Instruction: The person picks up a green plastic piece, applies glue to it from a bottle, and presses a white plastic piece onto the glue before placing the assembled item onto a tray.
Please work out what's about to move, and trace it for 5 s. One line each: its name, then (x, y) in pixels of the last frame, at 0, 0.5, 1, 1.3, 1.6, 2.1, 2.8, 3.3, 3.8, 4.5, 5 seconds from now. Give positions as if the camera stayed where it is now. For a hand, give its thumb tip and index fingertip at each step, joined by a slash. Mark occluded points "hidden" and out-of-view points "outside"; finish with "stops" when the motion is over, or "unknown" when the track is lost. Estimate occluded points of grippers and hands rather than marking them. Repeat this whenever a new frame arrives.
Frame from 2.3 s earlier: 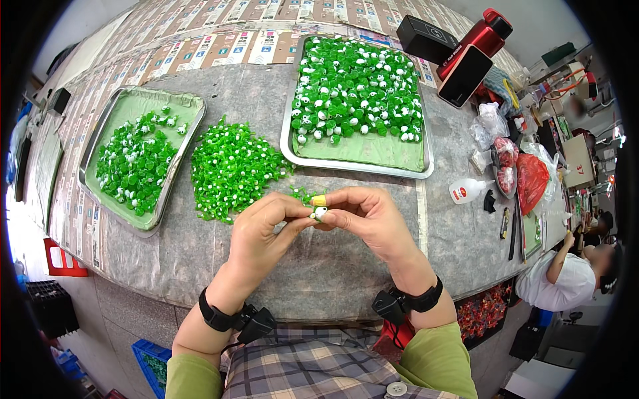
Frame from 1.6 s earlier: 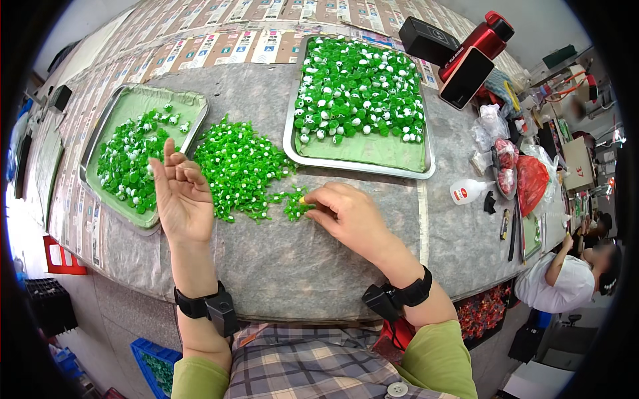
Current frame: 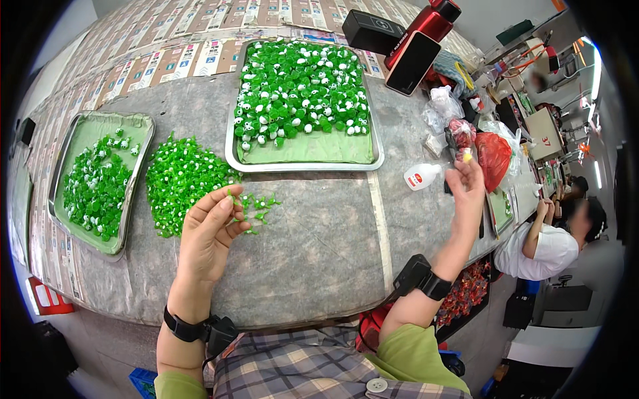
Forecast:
white glue bottle with red label: (421, 177) (419, 159) (343, 187) (329, 208) (321, 210) (327, 205) (334, 205) (328, 204) (411, 153) (404, 167) (404, 167)
small green plastic sprig: (233, 199) (245, 206) (250, 211) (251, 214) (252, 214) (249, 209) (251, 205) (247, 206) stops
left hand: (226, 200)/(235, 188) (236, 208)/(243, 194) (238, 209)/(243, 203) (238, 209)/(243, 204) (238, 209)/(244, 206) (237, 208)/(244, 209) (239, 209)/(240, 201) (237, 210)/(238, 199) stops
right hand: (456, 166)/(465, 159) (410, 164)/(414, 149) (326, 210)/(359, 161) (303, 238)/(342, 186) (292, 236)/(329, 188) (296, 229)/(335, 186) (303, 228)/(342, 186) (309, 222)/(344, 181) (408, 160)/(416, 145) (299, 147)/(304, 136) (280, 187)/(278, 171)

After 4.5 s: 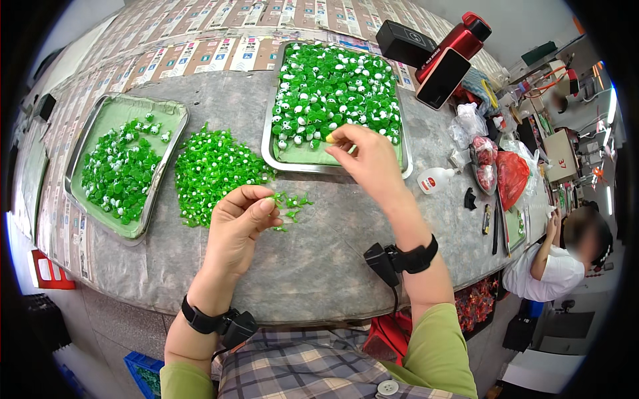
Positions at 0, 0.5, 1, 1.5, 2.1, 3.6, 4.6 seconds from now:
white glue bottle with red label: (433, 180) (433, 180) (433, 180) (433, 180) (433, 180) (433, 179) (367, 210)
small green plastic sprig: (277, 198) (280, 201) (288, 206) (292, 216) (290, 210) hidden hidden
white plastic panda piece: hidden (313, 182) (298, 207) (300, 215) (298, 207) hidden hidden
left hand: (266, 201)/(267, 195) (268, 203)/(271, 196) (275, 207)/(276, 200) (287, 222)/(286, 213) (282, 214)/(281, 209) (267, 204)/(268, 195) (273, 206)/(272, 204)
right hand: (334, 151)/(339, 141) (317, 188)/(316, 173) (306, 213)/(304, 197) (309, 217)/(300, 202) (311, 206)/(300, 199) (429, 183)/(437, 172) (340, 231)/(379, 192)

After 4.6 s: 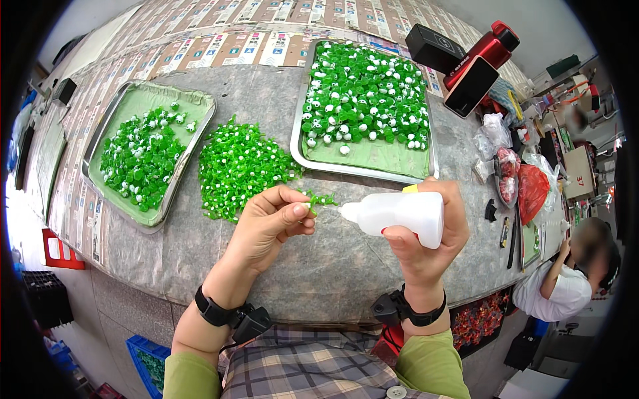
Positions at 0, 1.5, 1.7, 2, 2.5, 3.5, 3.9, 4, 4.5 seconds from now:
white glue bottle with red label: (399, 215) (394, 211) (393, 210) (466, 168) (459, 192) stops
small green plastic sprig: (312, 206) (307, 200) (307, 199) (306, 198) (300, 196) (313, 207) stops
white plastic panda piece: (344, 150) (344, 150) (344, 150) (344, 150) (344, 150) (326, 210) (326, 215) (326, 212) (326, 208)
right hand: (372, 235)/(413, 198) (374, 223)/(405, 196) (373, 221)/(404, 194) (466, 176)/(473, 165) (459, 193)/(472, 179) (329, 216)/(330, 202) (332, 221)/(324, 205) (333, 218)/(326, 202) (335, 215)/(334, 199)

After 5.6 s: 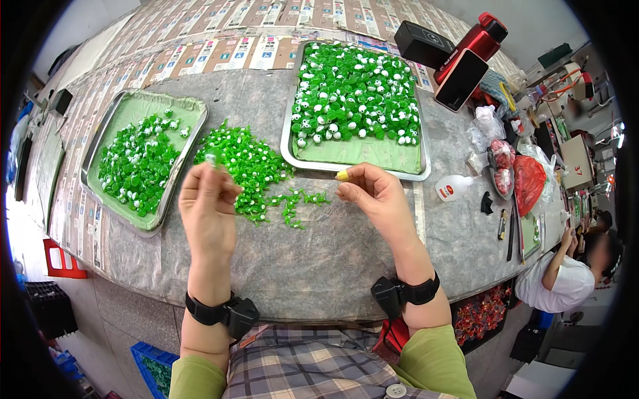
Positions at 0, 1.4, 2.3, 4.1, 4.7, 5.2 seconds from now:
white glue bottle with red label: (452, 188) (452, 186) (383, 206) (379, 203) (452, 183) (447, 187)
left hand: (216, 175)/(220, 167) (283, 197)/(284, 191) (288, 203)/(291, 200) (288, 202)/(287, 192) (284, 199)/(284, 191) (280, 197)/(281, 189)
right hand: (343, 186)/(340, 180) (447, 190)/(455, 180) (367, 225)/(399, 188) (369, 214)/(397, 187) (449, 184)/(458, 170) (349, 150)/(352, 145)

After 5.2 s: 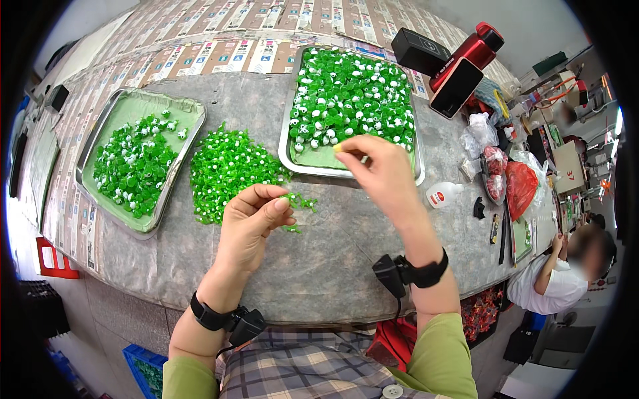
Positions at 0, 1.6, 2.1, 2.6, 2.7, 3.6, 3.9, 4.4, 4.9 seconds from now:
white glue bottle with red label: (442, 195) (442, 195) (442, 195) (442, 195) (442, 195) (442, 195) (442, 195) (445, 195) (429, 175)
small green plastic sprig: (290, 199) (308, 211) (310, 210) (312, 219) (314, 220) hidden hidden hidden hidden
left hand: (282, 200)/(283, 192) (296, 210)/(298, 203) (301, 214)/(302, 207) (307, 224)/(305, 217) (309, 226)/(307, 219) (262, 187)/(266, 169) (299, 213)/(304, 203) (299, 208)/(303, 198) (294, 209)/(296, 202)
right hand: (350, 156)/(353, 152) (327, 218)/(325, 204) (327, 217)/(326, 203) (328, 220)/(317, 208) (328, 220)/(317, 209) (314, 222)/(316, 213) (350, 202)/(351, 195) (439, 199)/(450, 189) (419, 185)/(425, 168)

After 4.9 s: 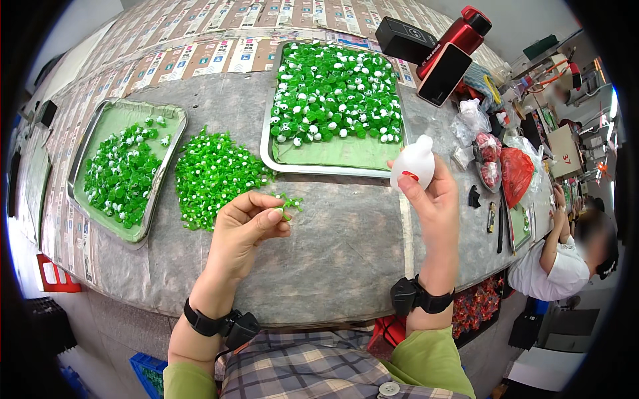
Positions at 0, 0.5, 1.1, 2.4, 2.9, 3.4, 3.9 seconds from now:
white glue bottle with red label: (413, 166) (377, 203) (360, 209) (369, 203) (440, 179) (437, 183) (431, 189)
small green plastic sprig: (285, 212) (282, 207) (284, 209) (281, 202) (275, 201) (269, 201) (274, 201)
right hand: (404, 176)/(409, 158) (367, 221)/(392, 184) (344, 226)/(371, 193) (358, 212)/(381, 187) (436, 183)/(443, 167) (386, 145)/(387, 126) (300, 137)/(299, 122)

